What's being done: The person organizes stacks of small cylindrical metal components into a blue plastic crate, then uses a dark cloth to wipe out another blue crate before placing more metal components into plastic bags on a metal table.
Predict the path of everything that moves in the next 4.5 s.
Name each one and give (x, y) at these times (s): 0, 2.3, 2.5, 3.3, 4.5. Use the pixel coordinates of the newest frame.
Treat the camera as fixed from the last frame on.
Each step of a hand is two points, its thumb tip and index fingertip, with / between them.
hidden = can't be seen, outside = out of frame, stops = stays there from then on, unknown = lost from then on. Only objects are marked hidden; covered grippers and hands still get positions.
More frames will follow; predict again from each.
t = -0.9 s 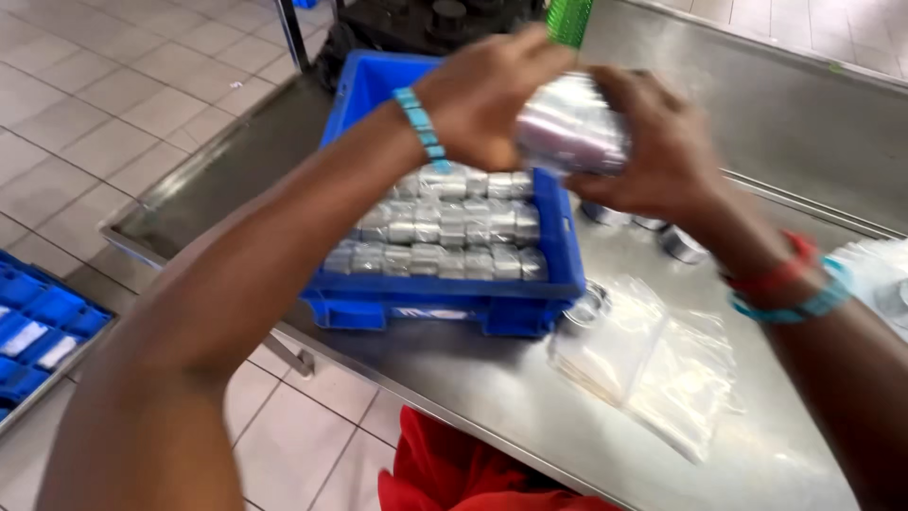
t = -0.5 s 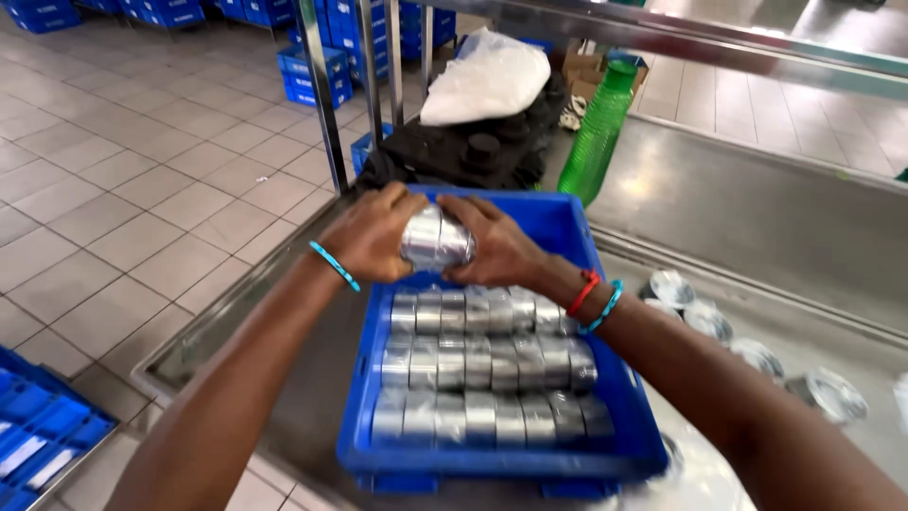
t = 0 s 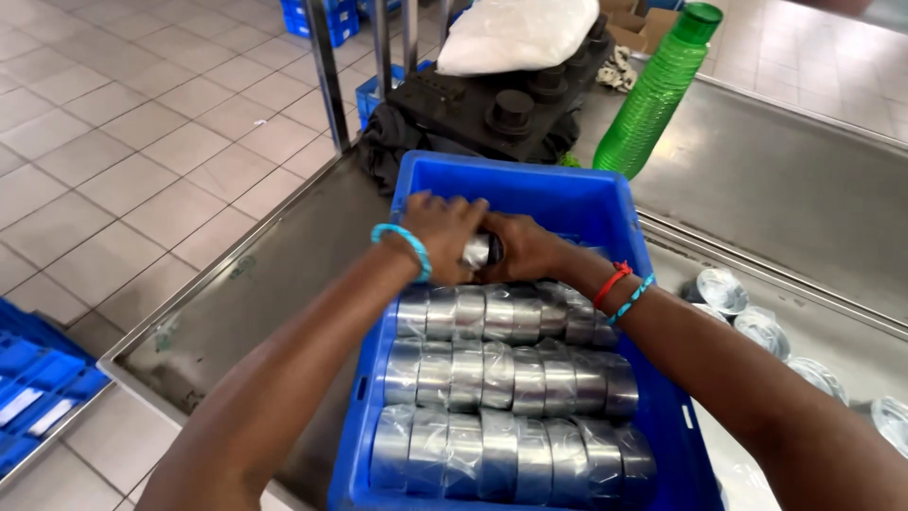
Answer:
stack of plastic-wrapped metal rings: (475, 251) hidden (470, 273) (462, 258) (482, 229)
stack of plastic-wrapped metal rings: (802, 372) (802, 372) (802, 372) (802, 372) outside
left hand: (461, 272)/(477, 211) (449, 237)/(435, 230) (499, 247)/(482, 214) (487, 259)/(487, 227) (799, 381)/(807, 319)
right hand: (481, 282)/(469, 224) (429, 278)/(414, 255) (496, 245)/(513, 242) (766, 294)/(769, 262) (871, 369)/(899, 341)

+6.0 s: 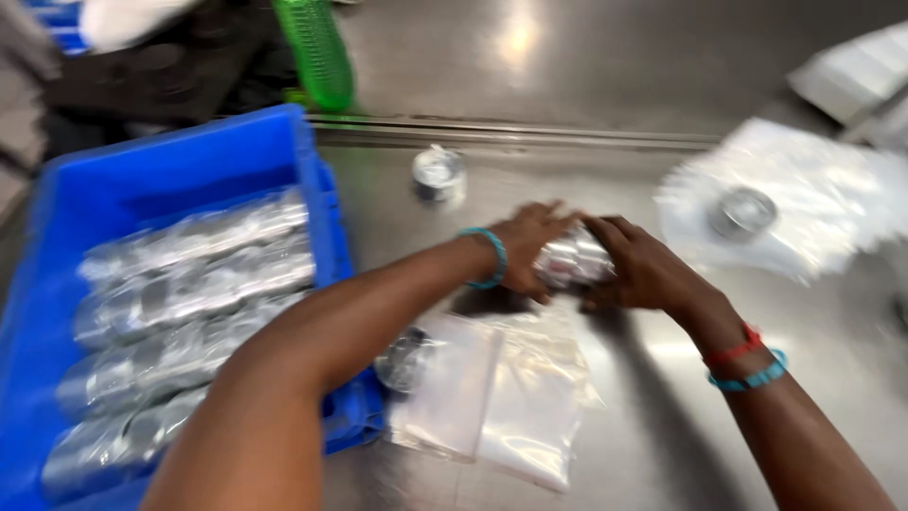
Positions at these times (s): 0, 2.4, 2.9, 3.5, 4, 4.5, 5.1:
stack of plastic-wrapped metal rings: (575, 257) hidden hidden (179, 189) stops
stack of plastic-wrapped metal rings: hidden outside outside (608, 338) (572, 362) (572, 362) (650, 315)
right hand: (583, 310)/(580, 215) (904, 264)/outside (867, 290)/(900, 273) (586, 329)/(600, 290) (403, 329)/(418, 260) (553, 311)/(531, 289) (652, 363)/(688, 294)

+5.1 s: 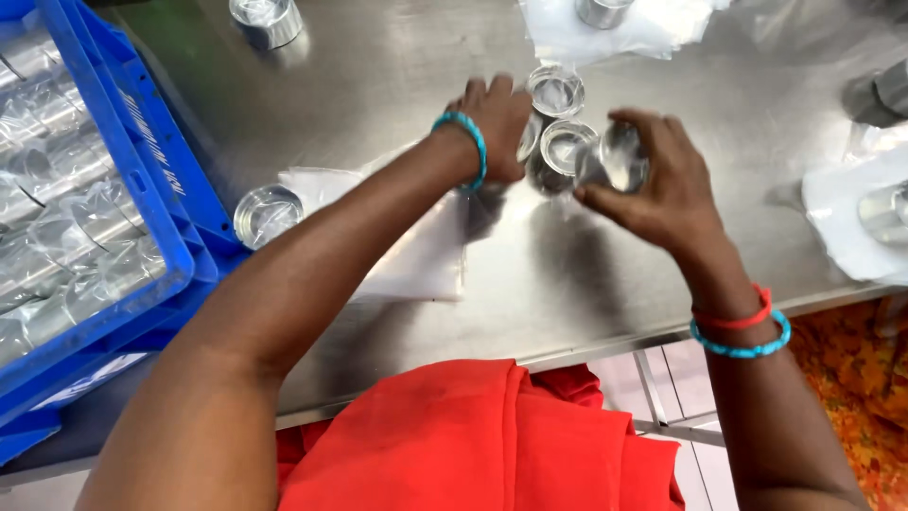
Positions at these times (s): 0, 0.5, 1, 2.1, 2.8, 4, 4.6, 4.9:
stack of plastic-wrapped metal rings: (570, 138) (575, 66) (547, 107) (549, 151) (523, 174) outside outside outside
left hand: (509, 173)/(518, 111) (544, 67)/outside (558, 110)/(573, 38) (517, 163)/(510, 110) (490, 213)/(525, 132) outside outside (4, 65)/outside
right hand: (576, 196)/(610, 118) (593, 97)/(635, 40) (527, 177)/(550, 112) (549, 169)/(584, 118) (541, 218)/(545, 127) outside outside (0, 86)/outside

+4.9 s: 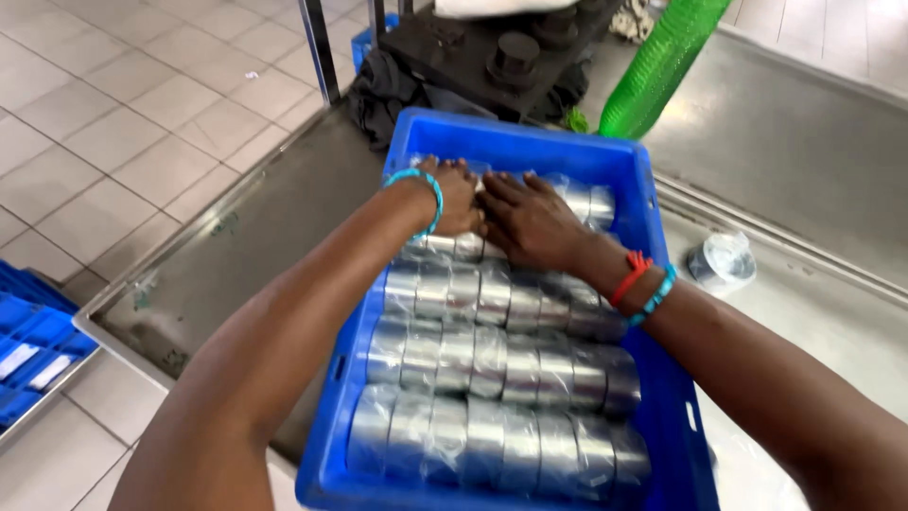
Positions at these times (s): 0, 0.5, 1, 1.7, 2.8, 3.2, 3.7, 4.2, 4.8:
stack of plastic-wrapped metal rings: (468, 187) (469, 194) (432, 198) stops
blue plastic crate: (506, 319) (506, 319) (461, 328) (461, 328) (493, 267) (493, 267) (493, 267) (493, 267) (533, 426)
left hand: (482, 215)/(471, 179) (454, 204)/(441, 197) (419, 212)/(413, 173) outside outside outside unknown
right hand: (482, 233)/(482, 188) (503, 261)/(508, 219) (464, 483)/(452, 390) outside/(317, 480) outside/(357, 451) (315, 366)/(321, 317) (338, 436)/(369, 406) (305, 495)/(312, 430) outside

